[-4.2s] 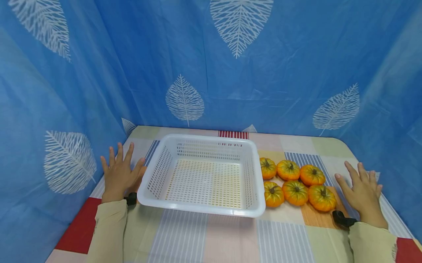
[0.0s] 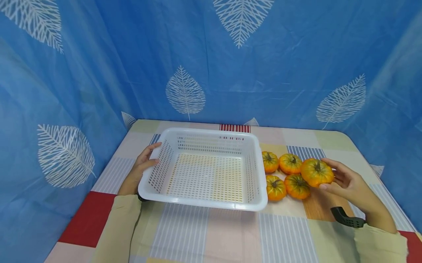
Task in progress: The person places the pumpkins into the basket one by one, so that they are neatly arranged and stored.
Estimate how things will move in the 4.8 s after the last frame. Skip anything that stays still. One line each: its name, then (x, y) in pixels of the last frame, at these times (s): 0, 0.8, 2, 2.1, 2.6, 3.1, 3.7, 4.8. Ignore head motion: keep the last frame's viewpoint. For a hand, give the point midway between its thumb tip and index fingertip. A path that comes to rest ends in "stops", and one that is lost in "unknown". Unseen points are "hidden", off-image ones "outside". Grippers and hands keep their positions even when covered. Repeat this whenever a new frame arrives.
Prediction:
small orange pumpkin: (317, 172) (296, 163) (263, 154) (259, 153) (242, 150) (225, 148) (209, 146) (188, 149)
right hand: (324, 172) (303, 161) (267, 151) (263, 150) (246, 147) (229, 145) (211, 144) (191, 147)

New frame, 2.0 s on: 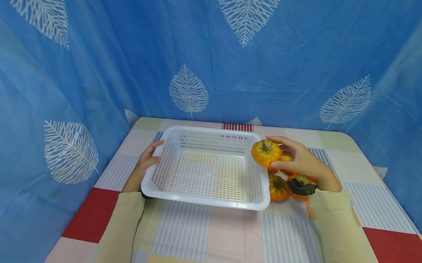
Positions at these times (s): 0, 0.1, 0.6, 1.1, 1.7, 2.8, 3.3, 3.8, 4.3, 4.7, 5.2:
small orange pumpkin: (266, 153) (263, 152) (245, 148) (229, 146) (212, 145) (191, 147) (188, 154) (187, 154) stops
right hand: (270, 150) (267, 149) (249, 146) (233, 144) (214, 143) (194, 145) (190, 152) (188, 153) (188, 153) (188, 152) (189, 147)

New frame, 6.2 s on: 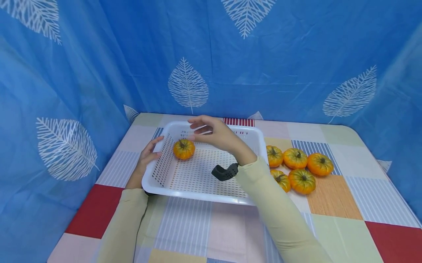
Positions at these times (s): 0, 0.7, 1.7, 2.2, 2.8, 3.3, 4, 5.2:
right hand: (190, 130) (208, 140) (250, 146) (274, 147) (305, 142) (328, 143) (329, 153) (323, 160)

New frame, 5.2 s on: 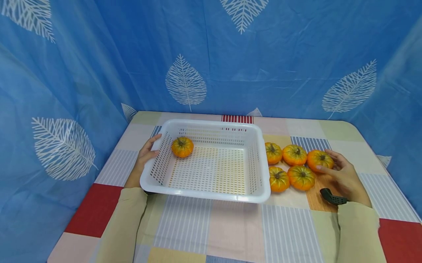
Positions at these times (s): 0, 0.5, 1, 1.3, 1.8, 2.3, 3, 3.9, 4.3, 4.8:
small orange pumpkin: (320, 161) (322, 158) (327, 150) (327, 145) (318, 144) (303, 142) (274, 137) (237, 136) (225, 137) (213, 136)
right hand: (322, 156) (325, 154) (331, 146) (332, 143) (323, 141) (308, 141) (277, 135) (241, 133) (227, 134) (215, 135)

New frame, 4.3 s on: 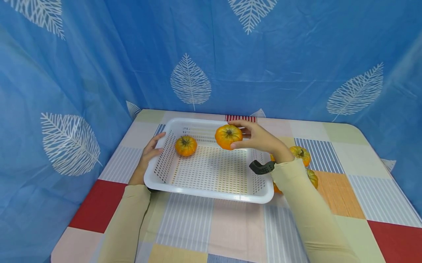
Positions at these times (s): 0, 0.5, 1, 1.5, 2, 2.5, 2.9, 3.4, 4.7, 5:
small orange pumpkin: (229, 137) (217, 135) (210, 141) (207, 146) stops
right hand: (231, 134) (219, 134) (212, 139) (208, 144) (209, 146) (208, 145) (211, 141) (213, 137) (242, 136) (256, 137)

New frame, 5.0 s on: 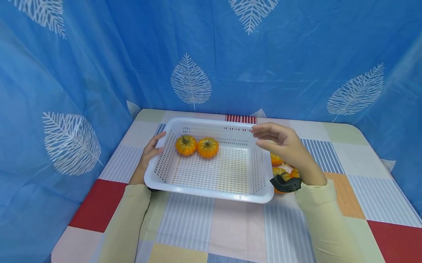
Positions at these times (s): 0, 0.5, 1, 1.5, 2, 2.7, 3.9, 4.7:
small orange pumpkin: (299, 176) (299, 176) (299, 176) (299, 176) (299, 176) (299, 176) (307, 177) (309, 166)
right hand: (257, 137) (281, 145) (296, 156) (309, 162) (313, 169) (311, 177) (313, 176) (315, 164)

